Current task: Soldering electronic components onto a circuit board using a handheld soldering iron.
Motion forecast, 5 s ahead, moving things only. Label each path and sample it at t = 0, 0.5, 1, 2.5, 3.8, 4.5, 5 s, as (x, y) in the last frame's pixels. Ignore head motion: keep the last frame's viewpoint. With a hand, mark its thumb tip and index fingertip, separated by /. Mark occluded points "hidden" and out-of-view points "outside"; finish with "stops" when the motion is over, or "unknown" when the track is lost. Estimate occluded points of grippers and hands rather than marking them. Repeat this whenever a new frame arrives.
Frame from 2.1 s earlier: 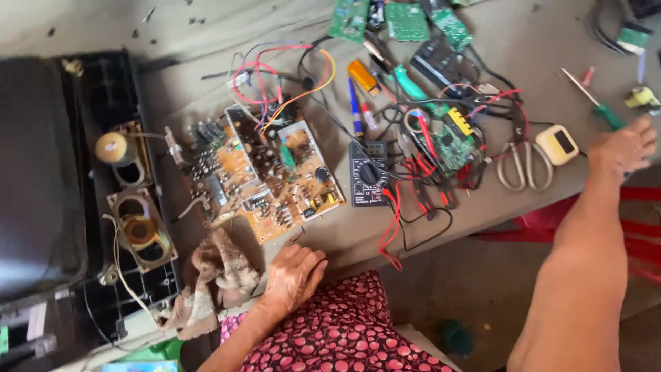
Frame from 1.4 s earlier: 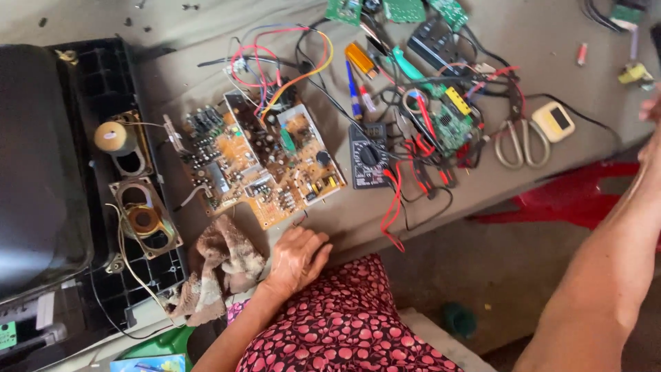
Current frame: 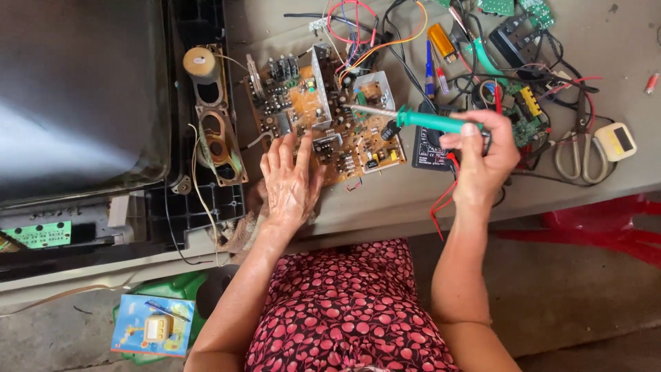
green-handled soldering iron: (415, 118) (400, 114) (391, 113) (391, 89) (385, 73) (395, 88) (384, 86)
left hand: (321, 168)/(309, 134) (335, 159)/(314, 122) (335, 158)/(316, 120) (340, 156)/(319, 120) stops
right hand: (470, 124)/(470, 114) (445, 113)/(442, 106) (414, 125)/(419, 104) (412, 97)/(413, 84) (395, 89)/(401, 72) (417, 97)/(420, 84) (406, 89)/(405, 81)

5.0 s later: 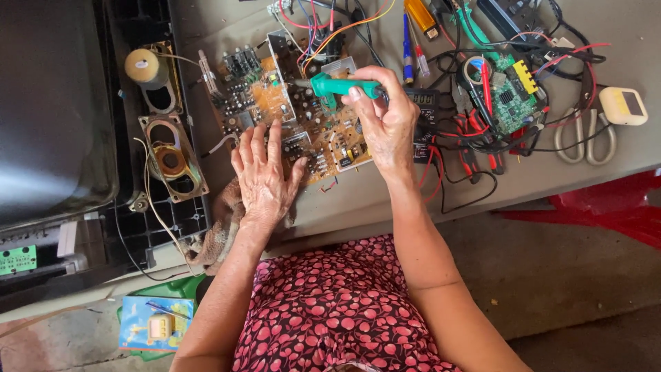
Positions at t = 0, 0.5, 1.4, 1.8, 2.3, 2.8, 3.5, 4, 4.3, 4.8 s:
green-handled soldering iron: (330, 86) (339, 84) (338, 99) (339, 102) (338, 99) (352, 117) (353, 130) (346, 129) (344, 129) (366, 127)
right hand: (355, 88)/(356, 78) (366, 83)/(367, 74) (364, 94)/(363, 90) (364, 92)/(366, 89) (363, 85)/(363, 83) (383, 106)/(381, 99) (376, 129)/(375, 122) (370, 127)/(368, 123) (370, 127)/(367, 121) (402, 118)/(398, 113)

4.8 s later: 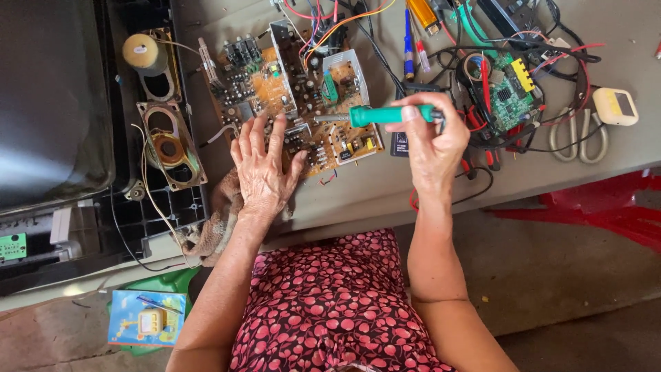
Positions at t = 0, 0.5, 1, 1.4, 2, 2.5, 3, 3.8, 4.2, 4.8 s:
green-handled soldering iron: (372, 116) (366, 120) (374, 120) (378, 122) (374, 121) (368, 125) (362, 128) (353, 120) (355, 121) (367, 116)
left hand: (304, 151)/(282, 114) (301, 153)/(285, 126) (302, 150)/(285, 125) (299, 147)/(287, 125) (292, 147)/(285, 125) (283, 147)/(275, 128) (279, 149)/(271, 133) (287, 149)/(271, 119) (291, 149)/(273, 116) (293, 149)/(275, 115)
right hand: (408, 107)/(403, 102) (403, 107)/(398, 108) (412, 107)/(406, 109) (414, 110)/(408, 109) (413, 111)/(407, 110) (414, 112)/(408, 111) (411, 116)/(405, 113) (393, 120)/(388, 114) (389, 122)/(387, 117) (405, 123)/(401, 118)

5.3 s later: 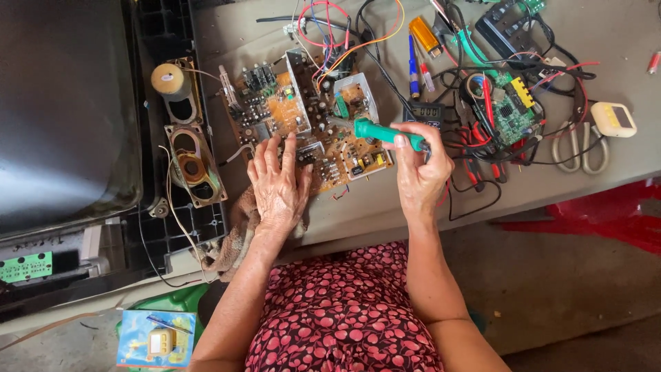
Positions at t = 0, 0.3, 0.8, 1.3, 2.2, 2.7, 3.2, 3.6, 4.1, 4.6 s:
green-handled soldering iron: (373, 130) (368, 128) (367, 128) (354, 130) (350, 125) (340, 116) (338, 113) (344, 114) (348, 118) (350, 120)
right hand: (399, 135)/(398, 128) (390, 132)/(392, 122) (386, 136)/(386, 128) (369, 137)/(369, 130) (366, 131)/(365, 123) (350, 117)/(348, 107) (342, 109)/(343, 101) (354, 113)/(355, 105) (361, 116)/(363, 107) (366, 119)/(365, 110)

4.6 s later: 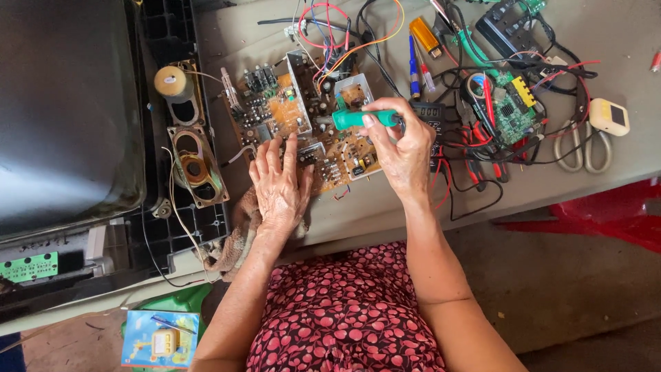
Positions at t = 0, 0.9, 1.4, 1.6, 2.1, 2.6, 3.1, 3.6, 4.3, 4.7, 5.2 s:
green-handled soldering iron: (351, 119) (380, 126) (366, 142) (366, 142) (361, 142) (370, 142) (374, 144) (379, 149) stops
right hand: (367, 118)/(366, 109) (407, 120)/(404, 115) (385, 143)/(383, 139) (384, 143)/(382, 139) (382, 144)/(380, 141) (391, 142)/(390, 139) (397, 145)/(395, 142) (404, 147)/(401, 146) stops

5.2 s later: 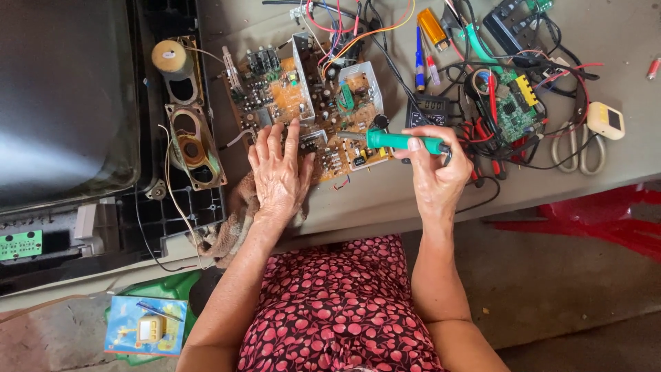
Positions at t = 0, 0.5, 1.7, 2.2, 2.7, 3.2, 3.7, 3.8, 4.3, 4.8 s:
green-handled soldering iron: (386, 139) (383, 138) (407, 133) (401, 131) (408, 137) (402, 138) (394, 143) (393, 143) (393, 142) (379, 137)
right hand: (414, 136)/(409, 134) (414, 134)/(410, 132) (435, 134)/(434, 131) (427, 129)/(425, 128) (430, 134)/(431, 133) (424, 135)/(424, 133) (419, 139)/(418, 138) (419, 139)/(418, 138) (423, 138)/(418, 137) (398, 145)/(398, 139)

